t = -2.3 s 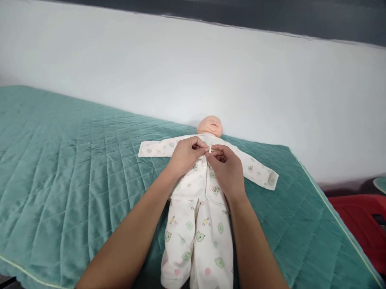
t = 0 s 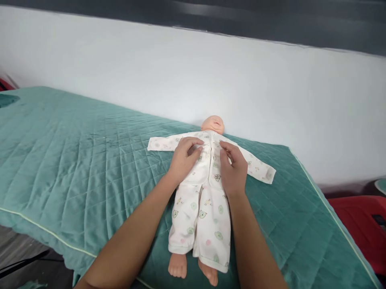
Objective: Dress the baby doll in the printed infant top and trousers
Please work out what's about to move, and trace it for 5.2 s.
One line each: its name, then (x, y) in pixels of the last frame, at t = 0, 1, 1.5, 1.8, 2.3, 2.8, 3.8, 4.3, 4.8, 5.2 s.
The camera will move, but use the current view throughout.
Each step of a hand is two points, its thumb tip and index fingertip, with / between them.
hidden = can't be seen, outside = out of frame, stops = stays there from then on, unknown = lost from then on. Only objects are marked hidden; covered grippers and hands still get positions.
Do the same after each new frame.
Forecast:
left hand: (200, 147)/(203, 144) (210, 156)/(210, 158) (211, 153)/(208, 157) (209, 153)/(207, 155) (209, 154)/(207, 155) (208, 154)/(207, 156) (209, 155)/(211, 151) (207, 155)/(210, 150) (205, 157)/(213, 156) (204, 159)/(211, 159)
right hand: (223, 150)/(219, 144) (211, 159)/(214, 163) (216, 154)/(216, 155) (211, 155)/(212, 156) (209, 158)/(211, 156) (209, 157)/(211, 154) (206, 161)/(209, 156) (208, 157)/(210, 156) (212, 154)/(214, 155) (212, 155)/(213, 156)

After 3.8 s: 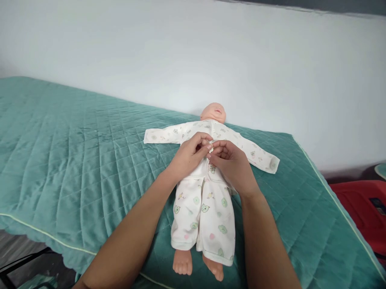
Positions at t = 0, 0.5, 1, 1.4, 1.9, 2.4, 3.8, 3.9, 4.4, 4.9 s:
left hand: (211, 145)/(213, 141) (208, 146)/(211, 140) (206, 149)/(215, 147) (205, 150)/(212, 150) (188, 134)/(195, 129) (152, 137)/(155, 126) (175, 181)/(175, 171) (175, 180)/(175, 174) (173, 215)/(171, 214) (169, 239)/(174, 240)
right hand: (208, 153)/(211, 146) (210, 148)/(212, 147) (214, 145)/(216, 146) (214, 145)/(215, 146) (230, 140)/(231, 134) (254, 160)/(265, 152) (236, 195)/(245, 178) (234, 196)/(242, 180) (210, 245)/(207, 223) (198, 246)/(191, 244)

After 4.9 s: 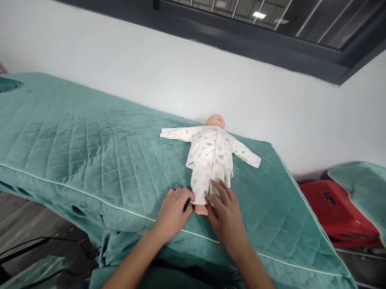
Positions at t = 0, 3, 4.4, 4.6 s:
white garment with teal prints: hidden (77, 213) (275, 197) (274, 195)
left hand: (189, 203)/(193, 203) (71, 229)/(44, 240) (174, 184)/(156, 198) (167, 181)/(147, 197)

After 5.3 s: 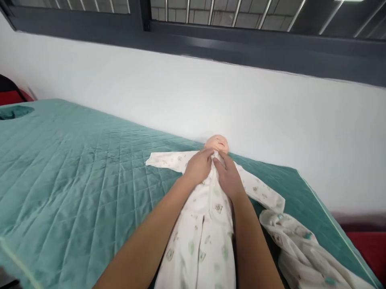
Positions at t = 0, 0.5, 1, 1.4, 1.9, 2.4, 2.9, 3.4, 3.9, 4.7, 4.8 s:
left hand: (208, 155)/(215, 151) (209, 156)/(217, 152) (210, 157)/(219, 154) (212, 161)/(218, 163) (214, 163)/(216, 164) (215, 166)/(218, 166) (219, 166)/(221, 166) (212, 177)/(215, 179) (211, 181)/(215, 180) (212, 183)/(212, 180) (212, 183)/(212, 180)
right hand: (214, 155)/(214, 149) (212, 159)/(215, 156) (214, 160)/(215, 154) (220, 171)/(219, 166) (219, 173)/(215, 166) (252, 170)/(244, 161) (263, 176)/(254, 165) (250, 175)/(249, 167) (219, 189)/(222, 177) (218, 183)/(213, 183) (219, 183)/(212, 183)

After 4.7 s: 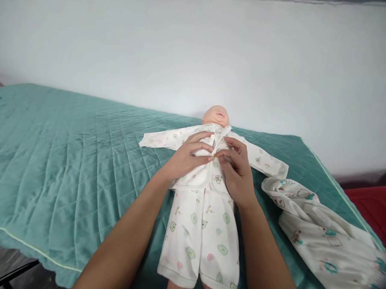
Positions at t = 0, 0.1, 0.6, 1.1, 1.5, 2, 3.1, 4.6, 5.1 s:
left hand: (215, 158)/(214, 155) (214, 158)/(214, 155) (215, 160)/(218, 155) (214, 159)/(218, 155) (213, 158)/(218, 155) (214, 158)/(220, 155) (210, 156)/(218, 154) (203, 150)/(203, 143) (199, 146)/(198, 148)
right hand: (221, 157)/(215, 157) (222, 157)/(215, 158) (226, 159)/(215, 156) (223, 159)/(214, 157) (223, 159)/(214, 157) (218, 160)/(214, 157) (222, 153)/(215, 154) (214, 157)/(213, 152) (209, 158)/(207, 146)

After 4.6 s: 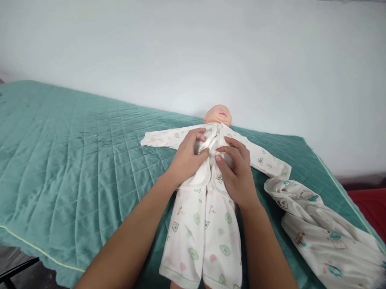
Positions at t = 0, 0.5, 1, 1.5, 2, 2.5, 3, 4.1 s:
white printed infant top: (212, 157) (208, 156) (182, 148) (175, 147) (176, 159) (176, 155) (176, 154) (185, 154)
baby doll: (210, 174) (210, 174) (210, 174) (210, 174) (210, 174) (210, 174) (210, 174) (230, 179)
left hand: (205, 149)/(206, 143) (201, 146)/(200, 148) (171, 130)/(168, 135) (164, 131)/(163, 127) (185, 136)/(194, 129) (170, 131)/(179, 129) (177, 140)/(178, 129) (168, 135)/(178, 128)
right hand: (217, 157)/(216, 152) (211, 158)/(210, 146) (234, 146)/(235, 145) (252, 150)/(259, 144) (243, 151)/(239, 137) (258, 150)/(248, 142) (245, 144)/(245, 126) (196, 129)/(195, 125)

